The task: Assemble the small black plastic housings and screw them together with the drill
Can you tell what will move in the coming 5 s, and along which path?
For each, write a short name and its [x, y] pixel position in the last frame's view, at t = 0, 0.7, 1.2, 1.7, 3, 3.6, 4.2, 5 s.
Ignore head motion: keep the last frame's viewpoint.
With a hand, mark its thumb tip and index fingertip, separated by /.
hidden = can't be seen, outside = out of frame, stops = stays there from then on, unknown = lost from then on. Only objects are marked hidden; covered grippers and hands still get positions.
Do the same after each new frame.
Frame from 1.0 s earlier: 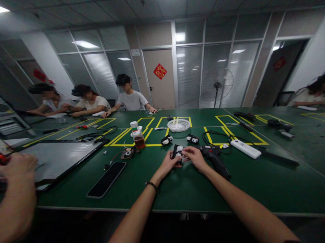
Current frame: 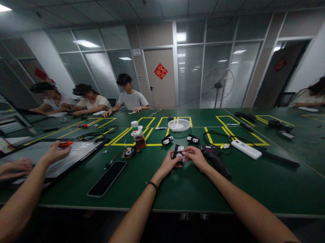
left hand: [182, 157]/[178, 152] [182, 157]/[178, 152] [182, 157]/[178, 152] [182, 157]/[178, 152] [182, 154]/[182, 151] [176, 151]/[179, 153] [177, 151]/[180, 155] [179, 152]/[180, 152]
right hand: [185, 153]/[185, 152] [185, 153]/[185, 153] [185, 153]/[185, 153] [185, 154]/[185, 153] [184, 153]/[185, 152] [185, 150]/[184, 149] [184, 152]/[178, 148] [185, 153]/[179, 151]

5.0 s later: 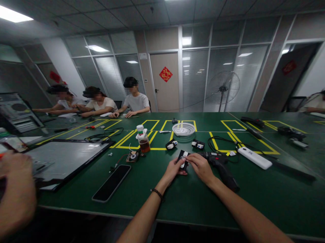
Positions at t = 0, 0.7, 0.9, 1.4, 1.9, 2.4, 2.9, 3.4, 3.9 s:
left hand: [185, 159]/[186, 159] [184, 160]/[186, 159] [184, 160]/[186, 159] [183, 160]/[185, 160] [183, 159]/[184, 158] [182, 161]/[179, 155] [183, 161]/[180, 156] [182, 161]/[180, 156] [182, 162]/[183, 160]
right hand: [191, 161]/[185, 159] [191, 162]/[184, 159] [190, 163]/[184, 160] [189, 163]/[185, 161] [188, 163]/[183, 160] [189, 164]/[182, 157] [189, 164]/[181, 159] [188, 165]/[181, 159] [186, 166]/[180, 160]

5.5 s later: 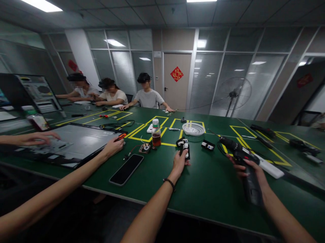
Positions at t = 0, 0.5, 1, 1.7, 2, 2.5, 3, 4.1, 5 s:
black plastic housing with white insert: [185, 151] [184, 148] [184, 148] [185, 148] [185, 148] [184, 149] [185, 149] [186, 149] [191, 156]
black cordless drill: [243, 159] [229, 163] [229, 164] [229, 164] [229, 164] [229, 164] [230, 163] [232, 163] [233, 164]
left hand: [186, 150]/[187, 152] [187, 150]/[184, 149] [188, 151]/[183, 149] [189, 151]/[183, 149] [189, 152]/[182, 149] [189, 153]/[182, 149] [189, 153]/[184, 149] [191, 153]/[184, 149] [192, 163]/[189, 151]
right hand: [245, 161]/[235, 158] [227, 168]/[222, 168] [227, 169]/[222, 171] [228, 168]/[223, 170] [228, 169]/[223, 170] [227, 168]/[223, 171] [228, 168]/[223, 170] [230, 167]/[223, 168] [230, 165]/[224, 166]

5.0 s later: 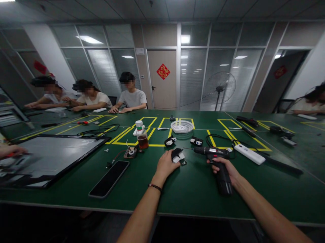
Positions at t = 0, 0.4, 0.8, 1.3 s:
black plastic housing with white insert: [177, 155] [171, 148] stops
left hand: [179, 162]/[176, 151] [173, 151]/[170, 150] stops
right hand: [215, 159]/[210, 161] [213, 159]/[210, 160] [211, 155]/[217, 158] [183, 166]/[181, 165]

